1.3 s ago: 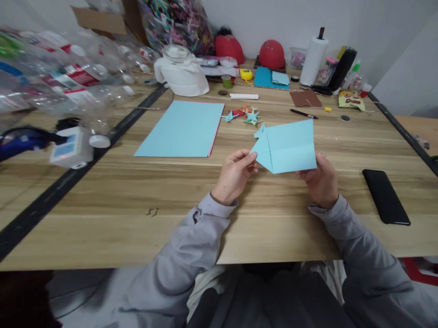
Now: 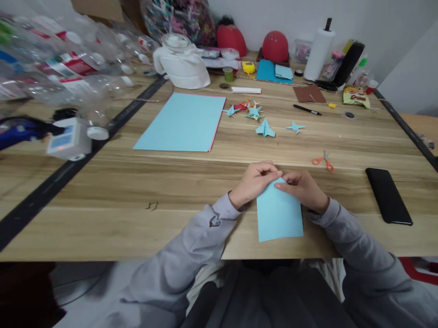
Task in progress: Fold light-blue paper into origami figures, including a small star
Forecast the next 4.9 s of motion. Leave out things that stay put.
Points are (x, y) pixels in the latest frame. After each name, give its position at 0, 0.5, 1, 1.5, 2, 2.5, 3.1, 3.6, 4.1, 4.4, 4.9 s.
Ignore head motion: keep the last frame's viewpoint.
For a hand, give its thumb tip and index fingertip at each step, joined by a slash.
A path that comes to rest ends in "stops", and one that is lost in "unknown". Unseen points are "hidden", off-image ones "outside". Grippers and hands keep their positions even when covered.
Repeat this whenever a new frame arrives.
partly folded light-blue paper sheet: (279, 210) (281, 208) (285, 196) (286, 194) (285, 201) (285, 201) (288, 204) (292, 189) (281, 209) (271, 221) (267, 215)
left hand: (287, 172)/(278, 183) (286, 173)/(279, 179) (286, 174)/(281, 174) (287, 172)/(283, 177) (289, 178)/(275, 189) (287, 177)/(279, 187) (282, 179)/(278, 188) (273, 170)/(272, 179) (284, 181)/(280, 186) (281, 191)/(278, 195) (279, 185)/(274, 189)
right hand: (272, 187)/(282, 192) (274, 182)/(282, 190) (279, 174)/(284, 180) (283, 171)/(287, 172) (284, 171)/(285, 174) (287, 168)/(288, 174) (286, 170)/(287, 174) (299, 159)/(298, 164) (280, 180)/(284, 182) (281, 189)/(284, 193) (288, 178)/(289, 184)

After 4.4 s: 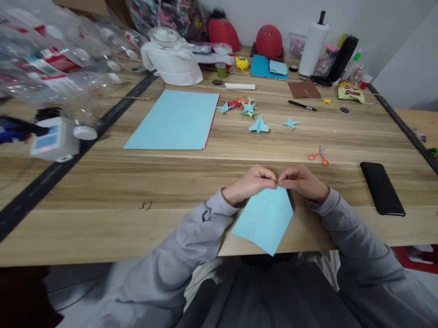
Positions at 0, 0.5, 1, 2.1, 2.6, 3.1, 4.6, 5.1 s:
partly folded light-blue paper sheet: (267, 217) (263, 210) (271, 213) (275, 187) (280, 190) stops
left hand: (277, 187)/(273, 191) (274, 181)/(270, 185) (284, 176)/(273, 186) (273, 161)/(269, 157) (272, 174)/(277, 174) (271, 176)/(275, 176) (272, 177)/(277, 175) (271, 176)/(277, 173)
right hand: (277, 184)/(280, 189) (283, 174)/(284, 179) (277, 181)/(286, 188) (279, 167)/(287, 174) (284, 170)/(285, 173) (285, 161)/(287, 171) (285, 171)/(281, 167) (283, 170)/(276, 164)

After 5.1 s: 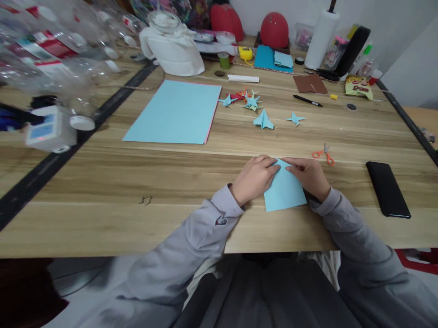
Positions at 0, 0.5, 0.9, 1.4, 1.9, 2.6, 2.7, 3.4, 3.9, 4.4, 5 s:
right hand: (286, 168)/(279, 161) (289, 169)/(286, 158) (289, 169)/(284, 154) (285, 169)/(280, 155) (282, 173)/(278, 162) (282, 177)/(277, 172) (281, 177)/(276, 173) (282, 176)/(279, 171) stops

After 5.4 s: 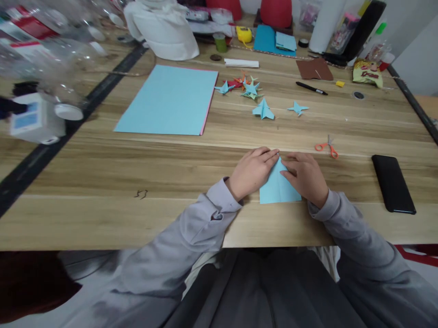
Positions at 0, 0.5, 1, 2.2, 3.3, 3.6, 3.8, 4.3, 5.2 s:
left hand: (272, 165)/(280, 157) (272, 165)/(281, 157) (272, 165)/(280, 158) (279, 169)/(281, 158) (280, 169)/(279, 159) (280, 169)/(279, 160) (279, 168)/(278, 160) (281, 167)/(278, 156) (279, 164)/(276, 165)
right hand: (282, 171)/(278, 164) (283, 169)/(278, 163) (283, 169)/(277, 164) (282, 169)/(278, 165) (271, 183)/(278, 156) (265, 182)/(279, 158) (265, 182)/(281, 158) (277, 199)/(291, 175) (285, 161)/(280, 154)

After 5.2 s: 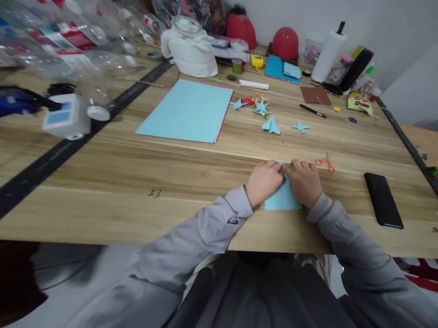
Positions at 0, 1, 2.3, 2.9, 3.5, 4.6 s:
left hand: (282, 175)/(279, 175) (282, 177)/(278, 175) (279, 173)/(285, 162) (277, 176)/(270, 173) (279, 177)/(269, 173) (284, 179)/(288, 176)
right hand: (288, 172)/(283, 166) (290, 173)/(281, 167) (291, 164)/(286, 165) (281, 175)/(282, 171) (282, 175)/(283, 171) (286, 171)/(284, 168)

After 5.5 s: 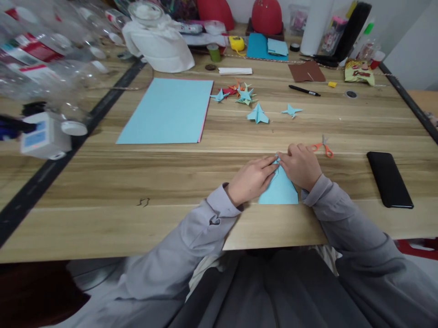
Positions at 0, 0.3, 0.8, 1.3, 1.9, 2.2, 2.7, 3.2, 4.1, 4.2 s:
left hand: (274, 173)/(281, 167) (271, 174)/(280, 162) (271, 175)/(281, 164) (271, 176)/(279, 166) (277, 180)/(279, 170) (271, 175)/(280, 168) (277, 182)/(279, 170) (273, 178)/(278, 170) stops
right hand: (279, 161)/(279, 157) (280, 161)/(279, 157) (280, 161)/(277, 154) (279, 161)/(276, 154) (280, 161)/(277, 155) (280, 161)/(276, 154) (280, 161)/(276, 154) (280, 161)/(277, 155) (280, 161)/(277, 153) (280, 161)/(278, 149)

